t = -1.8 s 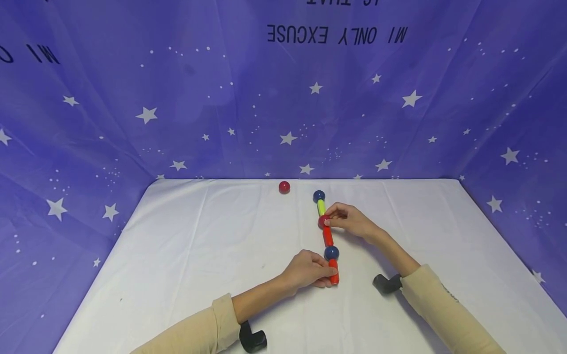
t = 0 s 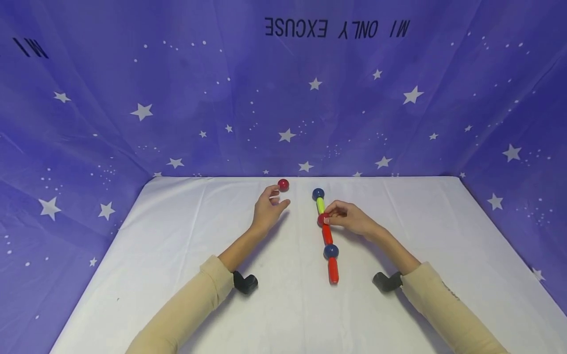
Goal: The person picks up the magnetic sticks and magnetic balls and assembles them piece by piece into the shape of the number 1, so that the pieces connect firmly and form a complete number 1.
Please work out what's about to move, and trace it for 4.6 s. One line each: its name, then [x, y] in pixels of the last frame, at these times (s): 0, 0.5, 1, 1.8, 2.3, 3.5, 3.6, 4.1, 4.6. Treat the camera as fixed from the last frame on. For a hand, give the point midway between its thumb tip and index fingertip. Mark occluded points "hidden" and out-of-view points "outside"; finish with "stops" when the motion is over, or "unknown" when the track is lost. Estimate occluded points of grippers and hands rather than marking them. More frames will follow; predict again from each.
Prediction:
red magnetic ball: [283, 185] [283, 185] [283, 184] [283, 187] [290, 196] [306, 238] [309, 244] [317, 265] [321, 275]
left hand: [284, 194] [279, 184] [281, 182] [283, 186] [290, 195] [307, 241] [309, 247] [318, 268] [323, 279]

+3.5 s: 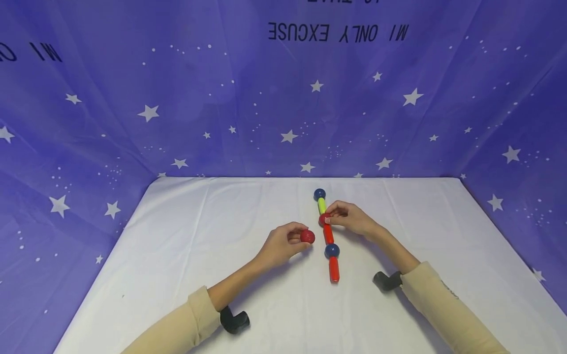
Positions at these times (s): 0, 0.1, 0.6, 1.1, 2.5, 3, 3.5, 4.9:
red magnetic ball: [307, 237] [310, 243] [318, 263] [323, 273] [328, 286] stops
left hand: [308, 240] [310, 246] [319, 267] [324, 277] [330, 291] stops
right hand: [325, 219] [325, 219] [325, 219] [325, 219] [330, 221] [336, 246] [335, 273] [333, 279]

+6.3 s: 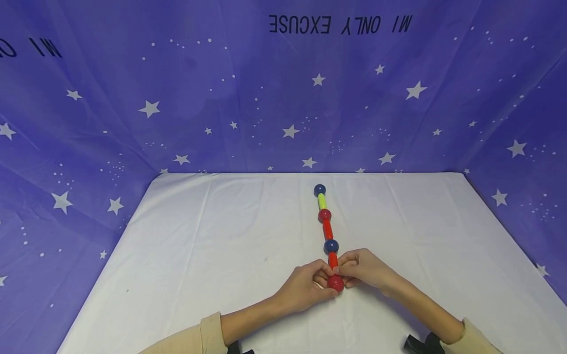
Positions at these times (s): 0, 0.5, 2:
red magnetic ball: [336, 283] [335, 284] [321, 282]
chain of magnetic sticks and balls: [328, 230] [327, 230] [314, 229]
left hand: [336, 288] [334, 288] [321, 287]
right hand: [334, 273] [331, 267] [318, 265]

